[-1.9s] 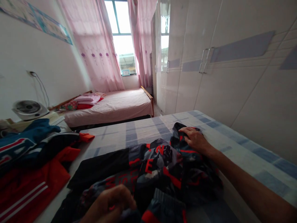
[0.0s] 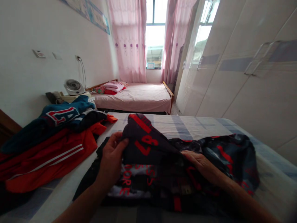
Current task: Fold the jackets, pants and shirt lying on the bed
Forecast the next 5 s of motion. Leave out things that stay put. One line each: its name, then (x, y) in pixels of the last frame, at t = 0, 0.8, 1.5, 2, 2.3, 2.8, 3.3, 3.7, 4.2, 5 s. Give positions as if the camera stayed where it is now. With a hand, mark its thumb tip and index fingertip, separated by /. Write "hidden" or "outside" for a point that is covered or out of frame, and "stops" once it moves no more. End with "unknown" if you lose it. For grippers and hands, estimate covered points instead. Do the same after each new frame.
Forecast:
black and red patterned jacket: (165, 167) (165, 170) (172, 168) (169, 169) (174, 168) (169, 173) (168, 167) stops
left hand: (128, 140)/(127, 136) (118, 134)/(128, 126) (119, 159)/(129, 156) (134, 177)/(141, 169) (121, 152)/(120, 145) (125, 151)/(124, 145) (127, 151)/(127, 142) stops
right hand: (187, 153)/(178, 156) (191, 149)/(187, 151) (186, 141)/(189, 148) (187, 142)/(186, 145) (187, 142)/(186, 145) (191, 135)/(189, 132) (186, 144)/(188, 137) stops

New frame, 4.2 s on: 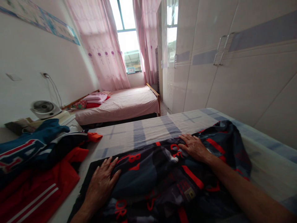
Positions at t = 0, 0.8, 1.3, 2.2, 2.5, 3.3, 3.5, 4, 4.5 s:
right hand: (179, 144)/(179, 137) (179, 144)/(179, 137) (179, 145)/(179, 137) (179, 145)/(179, 137) (179, 145)/(179, 137) (178, 144)/(178, 137) (179, 144)/(178, 137) (179, 144)/(178, 137) (215, 126)/(222, 121)

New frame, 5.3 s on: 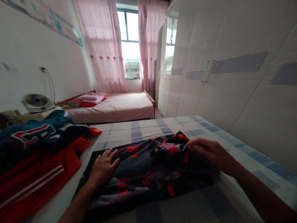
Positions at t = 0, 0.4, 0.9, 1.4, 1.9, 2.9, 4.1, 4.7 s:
black and red patterned jacket: (148, 169) (148, 173) (148, 172) (143, 171) (155, 170) (75, 206) (115, 178) (120, 175)
left hand: (117, 160)/(118, 152) (117, 160)/(117, 151) (122, 158)/(121, 150) (169, 166)/(172, 156) (172, 166)/(175, 152) outside/(94, 214) (95, 172)/(98, 164) (125, 188)/(122, 170)
right hand: (192, 146)/(186, 146) (174, 185)/(167, 165) (181, 177)/(171, 158) (181, 148)/(178, 149) (191, 147)/(191, 153) (85, 148)/(89, 149) (150, 159)/(150, 162) (135, 155)/(134, 147)

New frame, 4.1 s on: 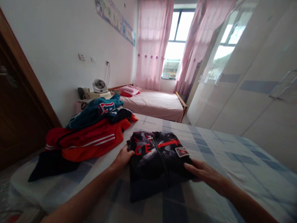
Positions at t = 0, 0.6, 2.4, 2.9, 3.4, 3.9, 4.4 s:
black and red patterned jacket: (159, 161) (161, 161) (286, 169) (266, 163) (243, 156) stops
left hand: (136, 149)/(137, 144) (156, 175)/(155, 158) unknown
right hand: (186, 161)/(182, 164) (167, 151)/(165, 144) outside unknown

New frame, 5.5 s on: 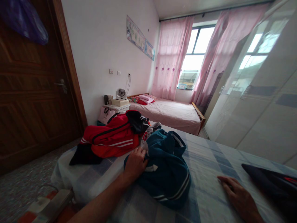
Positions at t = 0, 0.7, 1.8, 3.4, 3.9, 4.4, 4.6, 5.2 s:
teal varsity jacket: (161, 164) (159, 161) (173, 209) outside (210, 212) (192, 171) (180, 166) (176, 168)
left hand: (148, 157)/(147, 152) (150, 149)/(151, 150) (152, 163)/(154, 157) unknown
right hand: (223, 182)/(218, 179) (183, 163)/(185, 169) outside unknown

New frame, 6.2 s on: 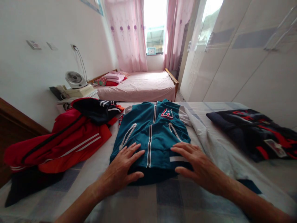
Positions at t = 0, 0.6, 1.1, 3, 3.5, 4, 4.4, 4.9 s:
teal varsity jacket: (155, 139) (153, 136) (154, 136) (154, 146) (151, 124) (159, 129) (166, 133) (170, 136)
left hand: (141, 169)/(145, 150) (128, 164)/(131, 149) (114, 168)/(126, 151) unknown
right hand: (177, 162)/(170, 147) (186, 159)/(174, 148) (194, 159)/(179, 147) (141, 108)/(143, 109) (197, 62)/(191, 72) unknown

